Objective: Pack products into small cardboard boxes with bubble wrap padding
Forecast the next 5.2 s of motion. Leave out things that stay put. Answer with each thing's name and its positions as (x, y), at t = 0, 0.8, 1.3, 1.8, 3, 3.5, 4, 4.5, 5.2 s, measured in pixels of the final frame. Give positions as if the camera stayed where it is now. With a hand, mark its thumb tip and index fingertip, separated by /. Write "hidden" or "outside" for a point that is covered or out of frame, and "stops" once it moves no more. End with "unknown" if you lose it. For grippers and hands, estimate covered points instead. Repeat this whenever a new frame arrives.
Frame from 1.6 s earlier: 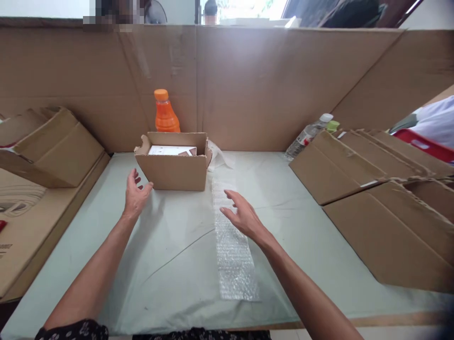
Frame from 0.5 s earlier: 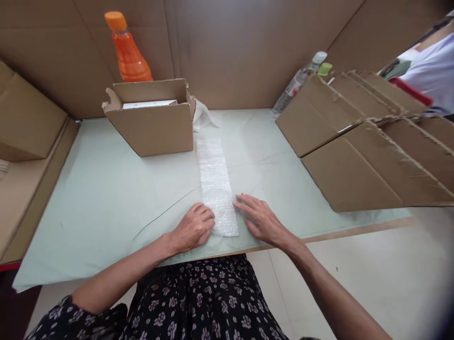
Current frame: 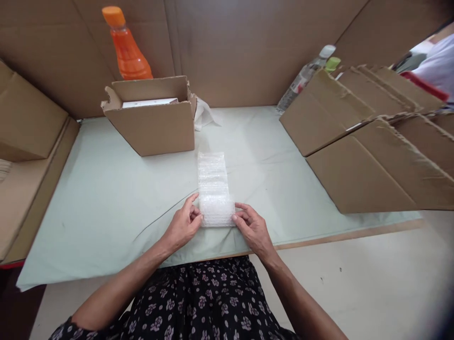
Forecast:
cardboard box with white carton: (152, 117) (152, 117) (152, 117) (152, 117) (159, 113) (151, 150) (151, 150) (153, 151) (122, 160)
bubble wrap strip: (215, 192) (205, 196) (203, 203) (200, 209) (217, 187) (193, 126) (186, 137) (183, 136) (134, 136)
left hand: (202, 217)/(198, 194) (194, 217)/(201, 204) (193, 220)/(198, 207) (191, 218)/(196, 206) (144, 115)/(144, 88) (138, 171)/(151, 147) (140, 168)/(152, 147) (110, 191)/(77, 171) (112, 206)/(92, 196)
right hand: (234, 215)/(232, 206) (224, 224)/(218, 214) (215, 223)/(211, 213) (212, 223)/(207, 213) (224, 184)/(219, 185) (199, 118)/(200, 122) (183, 136)/(182, 138) (218, 148)/(216, 142) (157, 168)/(165, 160)

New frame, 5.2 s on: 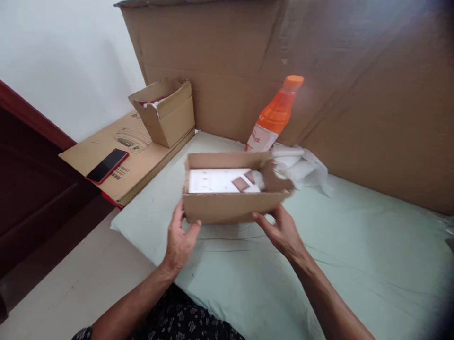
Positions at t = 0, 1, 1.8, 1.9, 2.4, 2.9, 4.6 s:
cardboard box with white carton: (233, 191) (222, 173) stops
cardboard box with red snack packets: outside outside hidden hidden outside (313, 247) (288, 210)
left hand: (198, 219)/(188, 199) (135, 184)/(114, 172) (244, 290)/(254, 287) (244, 290)/(254, 287) (252, 277)/(249, 239) (255, 242)/(246, 224) (242, 223)/(234, 214)
right hand: (253, 212)/(258, 206) (171, 173)/(172, 162) unknown

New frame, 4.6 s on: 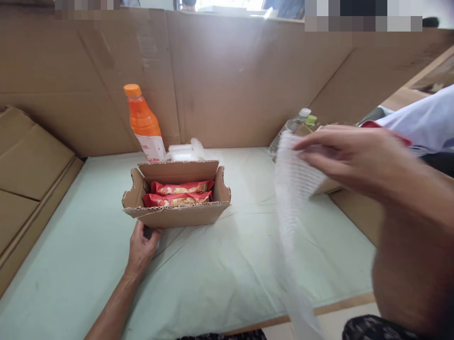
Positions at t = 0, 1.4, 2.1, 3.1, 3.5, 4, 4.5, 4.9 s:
cardboard box with red snack packets: (177, 196) (167, 160) stops
bubble wrap strip: (292, 212) (258, 210) (258, 210) (200, 239) (201, 223) (196, 223) (196, 230) (198, 254)
left hand: (160, 227)/(154, 223) (151, 226)/(143, 211) (147, 226)/(142, 209) (166, 305)/(185, 296) (183, 257)/(186, 239) (180, 264)/(183, 242) (183, 256)/(185, 239) (179, 276)/(183, 257)
right hand: (300, 153)/(296, 152) (276, 236)/(259, 221) (220, 297)/(210, 265) (223, 274)/(204, 268) (228, 280)/(223, 263) (209, 265)/(196, 261) (207, 273)/(199, 262) (209, 283)/(204, 269)

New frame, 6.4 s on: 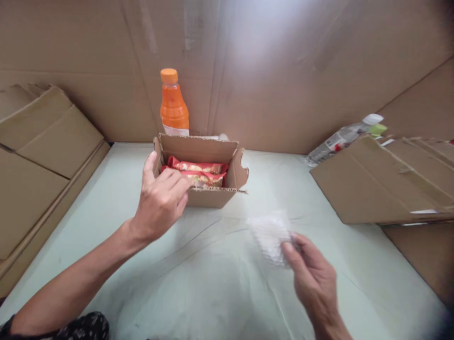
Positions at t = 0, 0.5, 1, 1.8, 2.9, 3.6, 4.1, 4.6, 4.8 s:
cardboard box with red snack packets: (199, 173) (188, 224) (184, 217) (206, 206) (97, 142) stops
bubble wrap strip: (271, 238) (208, 222) (177, 230) (199, 226) hidden hidden hidden hidden hidden
cardboard box with purple tissue packs: (369, 181) (369, 181) (369, 181) (369, 181) (369, 181) (387, 190) (271, 245) (197, 213) (186, 200)
left hand: (184, 188)/(194, 187) (147, 270)/(160, 271) (151, 261)/(162, 261) (179, 267)/(162, 240) (124, 185)/(108, 174) (172, 251)/(173, 237) (186, 257)/(176, 226) (173, 237)/(160, 226) (170, 226)/(155, 219)
right hand: (282, 244)/(278, 235) (225, 218)/(216, 212) (181, 219)/(192, 235) (225, 222)/(230, 213) (121, 181)/(124, 170) (398, 167)/(402, 183) (367, 297)/(337, 273) (252, 234)/(237, 213) (242, 197)/(231, 193)

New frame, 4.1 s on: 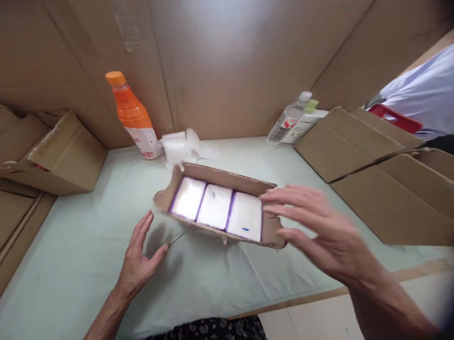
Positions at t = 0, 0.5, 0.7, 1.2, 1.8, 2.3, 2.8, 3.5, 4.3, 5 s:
cardboard box with purple tissue packs: (219, 208) (165, 199) (159, 192) (158, 193) (158, 188) (161, 163) (161, 163) (161, 163) (165, 162) (174, 171)
bubble wrap strip: hidden hidden hidden (231, 131) (240, 207) (240, 207) (219, 205) (185, 235) stops
left hand: (164, 242)/(153, 218) (152, 228)/(140, 222) (148, 220)/(135, 217) (149, 224)/(139, 221) (147, 217)/(138, 208) (150, 215)/(137, 199) (204, 240)/(187, 204) (146, 227)/(141, 210) (143, 181)/(135, 171) (165, 247)/(173, 239)
right hand: (278, 224)/(263, 215) (216, 207)/(206, 195) (208, 180)/(201, 179) (239, 143)/(239, 133) (199, 216)/(200, 192) (234, 191)/(231, 179) (228, 206)/(225, 201) (225, 223)/(231, 213) (193, 179)/(196, 168) (227, 231)/(223, 222)

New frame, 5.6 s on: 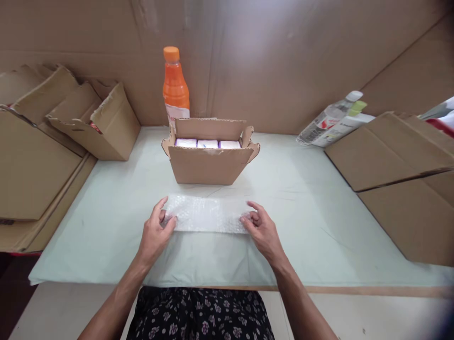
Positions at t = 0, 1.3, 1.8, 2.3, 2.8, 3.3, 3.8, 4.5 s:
cardboard box with purple tissue packs: (209, 153) (209, 153) (221, 159) (70, 181) (73, 178) stops
bubble wrap strip: (208, 214) (214, 142) (215, 153) (49, 175) (48, 167) hidden hidden hidden
cardboard box with white carton: (383, 151) (383, 151) (383, 151) (383, 151) (383, 151) (383, 151) (387, 153) (223, 189)
left hand: (173, 215)/(168, 200) (188, 129)/(191, 130) (187, 189)/(181, 174) (95, 224)/(55, 218) (92, 214)/(61, 209) (188, 227)/(189, 212) (199, 226)/(203, 216) (198, 212)/(185, 203)
right hand: (244, 215)/(245, 203) (255, 128)/(248, 133) (236, 170)/(239, 168) (121, 184)/(121, 167) (126, 204)/(117, 195) (226, 216)/(221, 208) (416, 128)/(422, 155) (283, 192)/(273, 183)

